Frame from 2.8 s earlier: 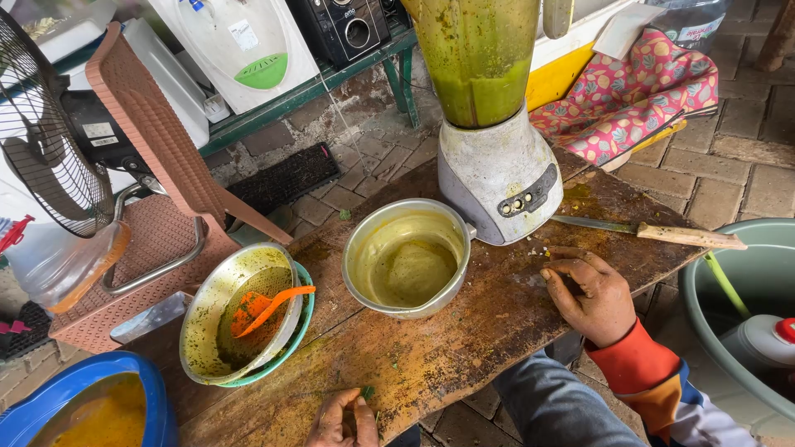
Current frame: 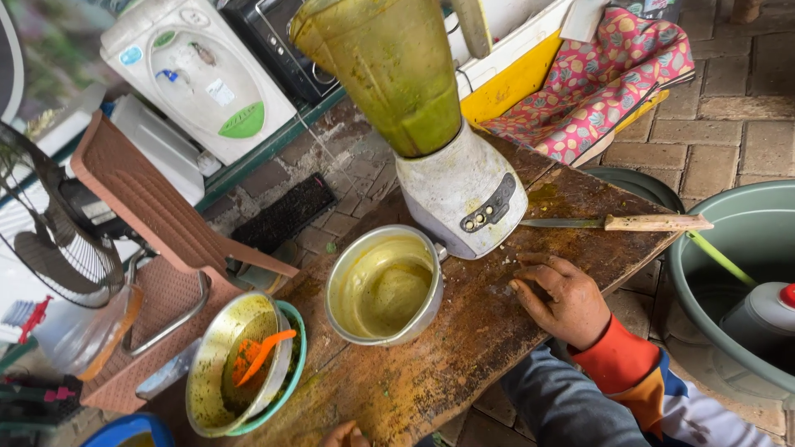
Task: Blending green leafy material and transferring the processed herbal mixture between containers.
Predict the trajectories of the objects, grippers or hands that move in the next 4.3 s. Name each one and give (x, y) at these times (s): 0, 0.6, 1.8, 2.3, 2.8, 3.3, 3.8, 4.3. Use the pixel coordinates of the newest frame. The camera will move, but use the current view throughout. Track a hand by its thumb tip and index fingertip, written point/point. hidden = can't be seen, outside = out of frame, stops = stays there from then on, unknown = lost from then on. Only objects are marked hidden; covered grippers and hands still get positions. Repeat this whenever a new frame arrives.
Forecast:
right hand: (515, 286)/(521, 276) (492, 203)/(514, 153) (552, 158)/(550, 127) unknown

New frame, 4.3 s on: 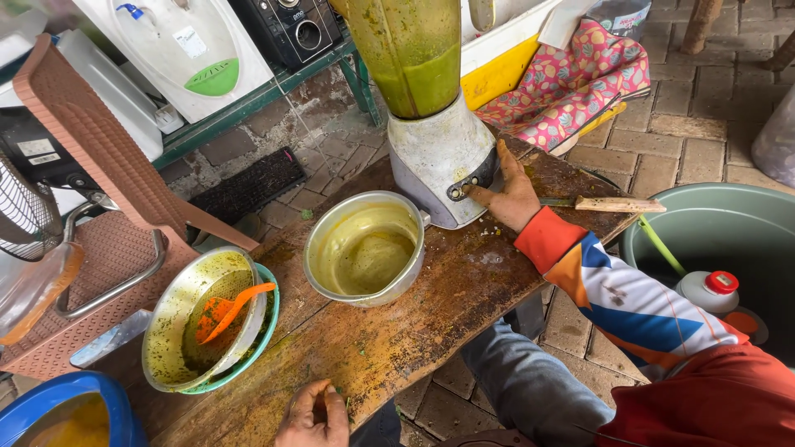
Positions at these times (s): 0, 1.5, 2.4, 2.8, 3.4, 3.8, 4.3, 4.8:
right hand: (468, 192)/(505, 142) (469, 198)/(506, 147) (462, 227)/(459, 212) (461, 229)/(456, 217) stops

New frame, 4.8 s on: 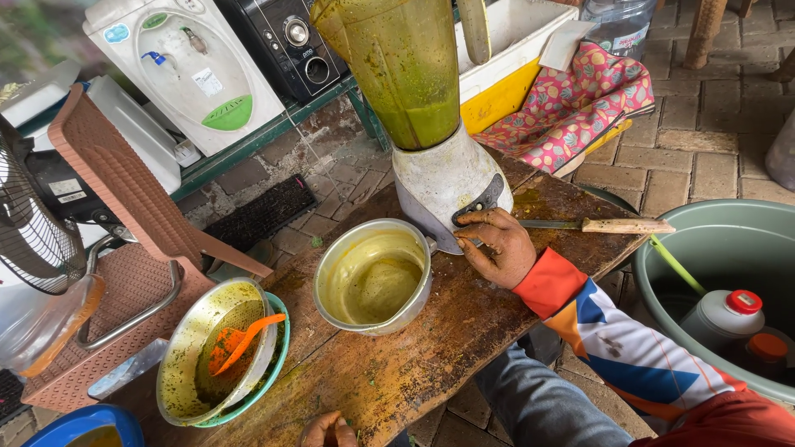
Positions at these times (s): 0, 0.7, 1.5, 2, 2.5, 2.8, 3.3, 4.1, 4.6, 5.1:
right hand: (465, 246)/(461, 233) (469, 235)/(465, 220) (475, 207)/(504, 160) (474, 210)/(496, 165) (479, 206)/(498, 164) (475, 208)/(499, 161) (475, 206)/(501, 159) (473, 205)/(507, 154) (467, 210)/(501, 155) (468, 203)/(501, 151)

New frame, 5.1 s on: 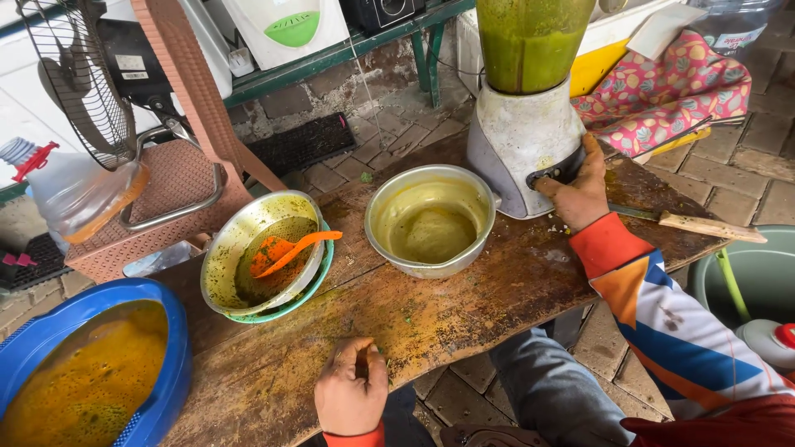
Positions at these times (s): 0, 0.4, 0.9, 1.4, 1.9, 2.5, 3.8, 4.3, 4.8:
metal strainer bowl: (262, 253) (262, 253) (262, 253) (262, 253) (262, 253) (278, 239) (434, 204) (452, 252) (434, 266)
orange plastic spoon: (291, 252) (291, 252) (291, 252) (291, 252) (291, 252) (293, 239) hidden hidden (473, 211)
left hand: (372, 350)/(367, 343) (371, 350)/(367, 342) (365, 357)/(358, 352) (374, 354)/(368, 346) (332, 347)/(286, 334) (269, 277)/(233, 283) (403, 241)/(399, 233) (397, 258)/(387, 243) (372, 302)/(361, 275)
right hand: (537, 181)/(587, 132) (539, 184)/(591, 133) (541, 190)/(593, 137) (536, 188)/(585, 136) (516, 219)/(539, 169) (339, 249)/(329, 226) unknown

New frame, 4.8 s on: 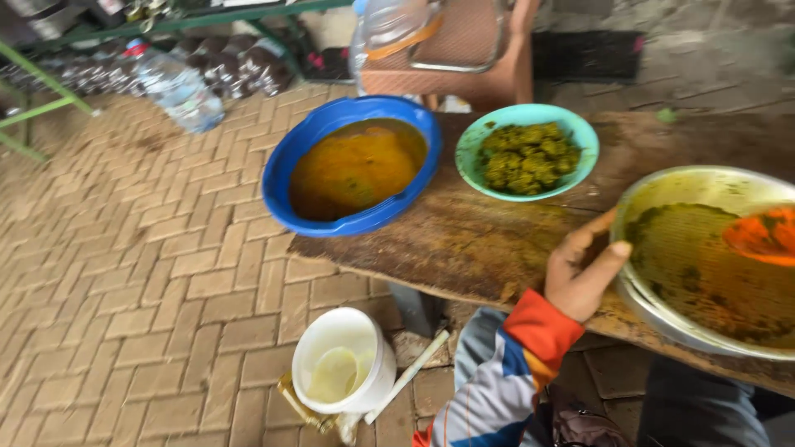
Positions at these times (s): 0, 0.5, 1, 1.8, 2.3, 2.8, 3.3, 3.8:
metal strainer bowl: (720, 261) (740, 294) (702, 312) stops
orange plastic spoon: (770, 238) (615, 137) (536, 150) (514, 181) stops
left hand: (632, 248)/(629, 218) (651, 274)/(639, 236) (637, 267)/(632, 250) (714, 285)/(641, 211) outside outside outside outside
right hand: (752, 177)/(752, 169) (674, 188)/(659, 164) (560, 200)/(551, 190) unknown

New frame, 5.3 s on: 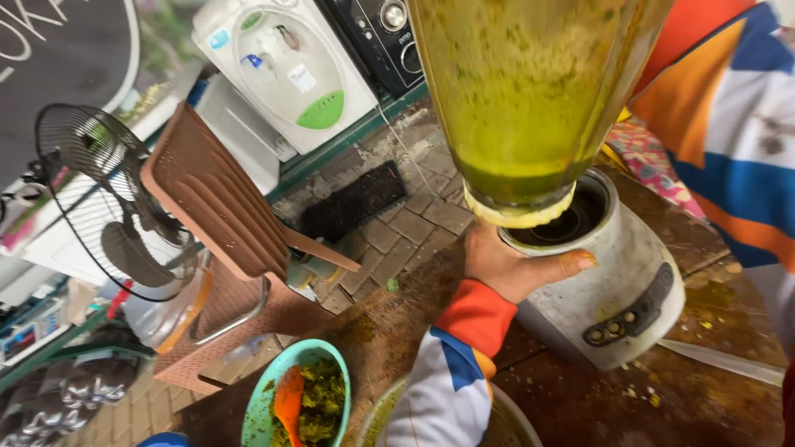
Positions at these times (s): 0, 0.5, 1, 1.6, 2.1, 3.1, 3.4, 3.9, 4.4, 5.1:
left hand: (587, 267)/(538, 189) (485, 368)/(368, 268) outside outside outside outside outside outside outside outside

